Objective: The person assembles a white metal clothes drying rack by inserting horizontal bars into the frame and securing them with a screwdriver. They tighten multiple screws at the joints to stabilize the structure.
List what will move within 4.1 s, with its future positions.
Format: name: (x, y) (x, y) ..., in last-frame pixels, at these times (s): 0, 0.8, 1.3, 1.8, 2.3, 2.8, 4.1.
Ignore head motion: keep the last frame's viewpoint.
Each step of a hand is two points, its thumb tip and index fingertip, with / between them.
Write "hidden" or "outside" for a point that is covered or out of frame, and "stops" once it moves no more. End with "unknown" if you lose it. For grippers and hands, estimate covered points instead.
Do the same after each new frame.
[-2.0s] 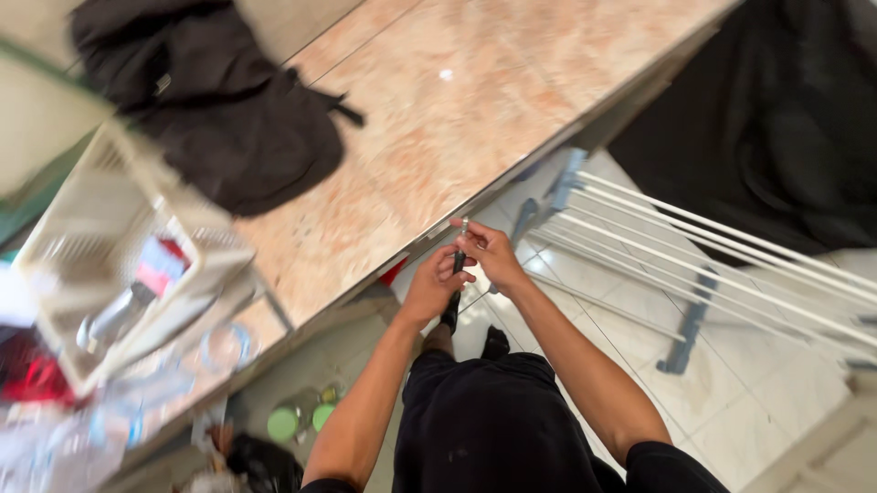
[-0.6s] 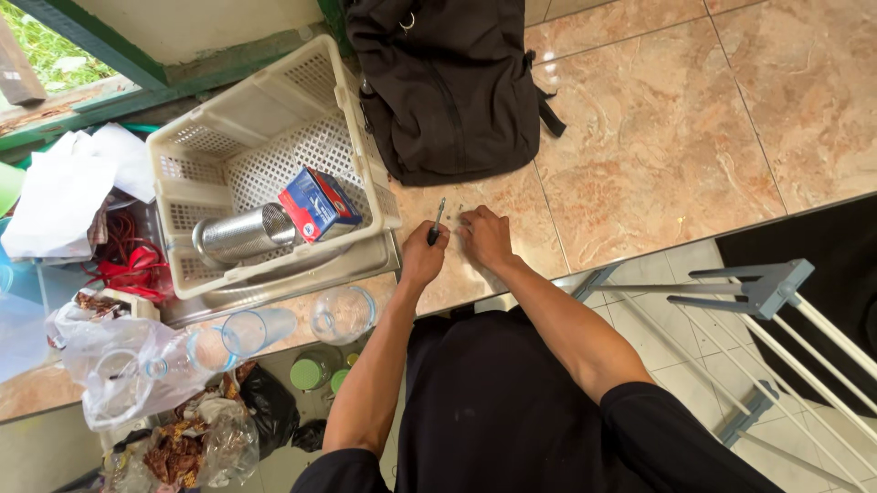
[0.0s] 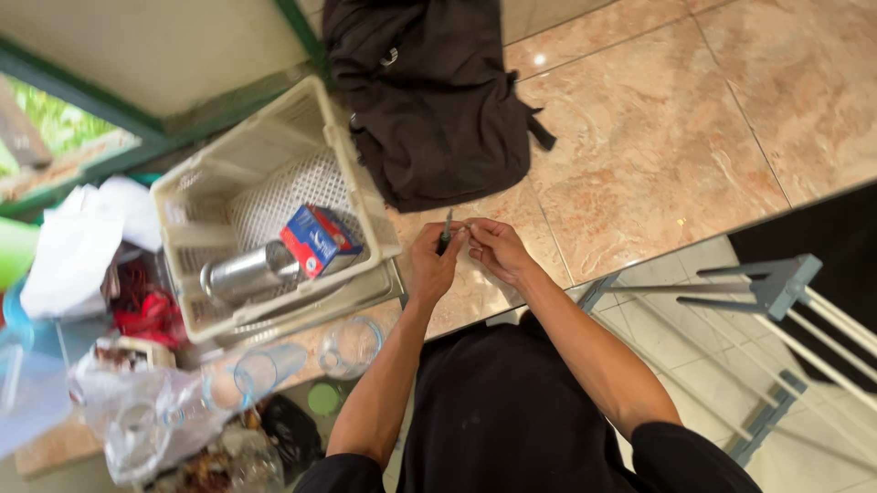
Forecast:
black-handled screwdriver: (445, 236) (684, 374) outside outside outside outside (704, 425)
small metal screw: (463, 227) (694, 389) outside outside outside outside (830, 388)
left hand: (462, 234)/(457, 229) (700, 397)/(703, 392) outside outside outside outside (718, 431)/(714, 412)
right hand: (472, 228)/(462, 229) (702, 394)/(689, 389) outside outside outside outside (837, 398)/(826, 381)

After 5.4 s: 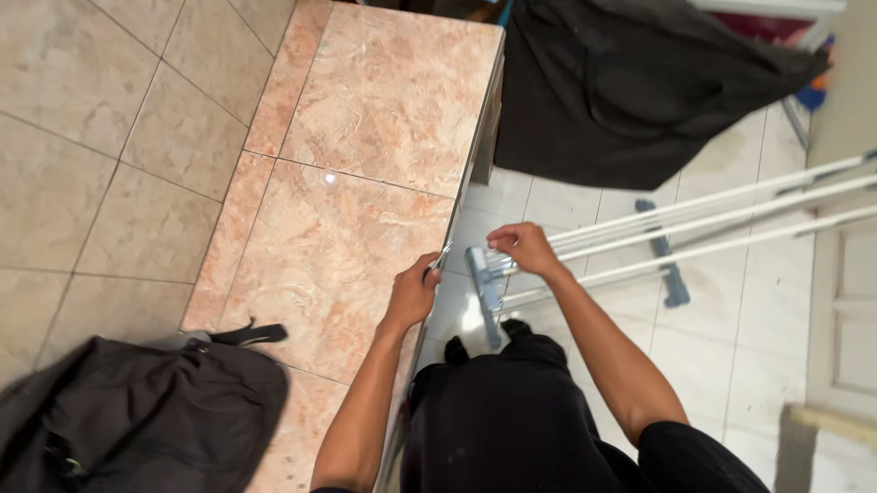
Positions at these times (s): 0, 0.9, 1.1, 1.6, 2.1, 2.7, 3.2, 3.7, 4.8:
left hand: (437, 271)/(439, 255) (439, 277)/(452, 260) stops

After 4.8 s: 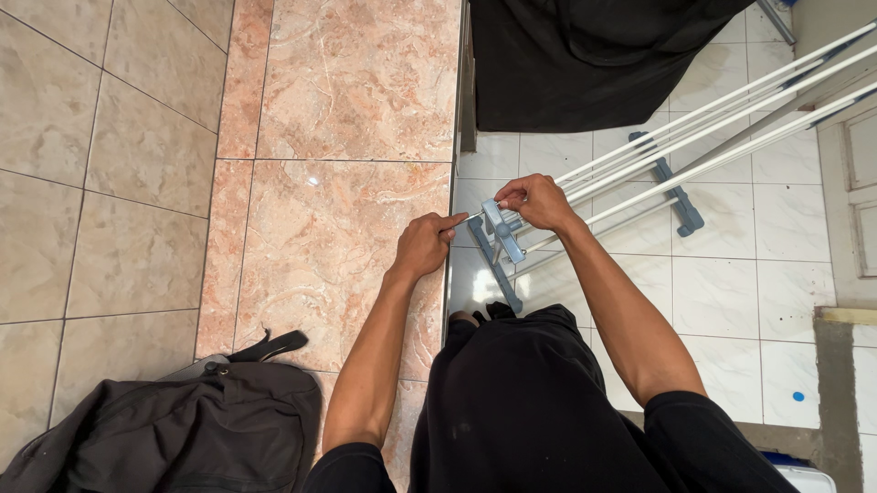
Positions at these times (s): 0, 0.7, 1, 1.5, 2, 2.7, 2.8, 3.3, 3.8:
left hand: (451, 233)/(467, 217) (455, 233)/(466, 216) (449, 236)/(463, 222) (450, 228)/(463, 225) (450, 225)/(463, 226) (457, 237)/(459, 220) (456, 237)/(454, 217) (453, 220)/(455, 233) (453, 229)/(457, 229)

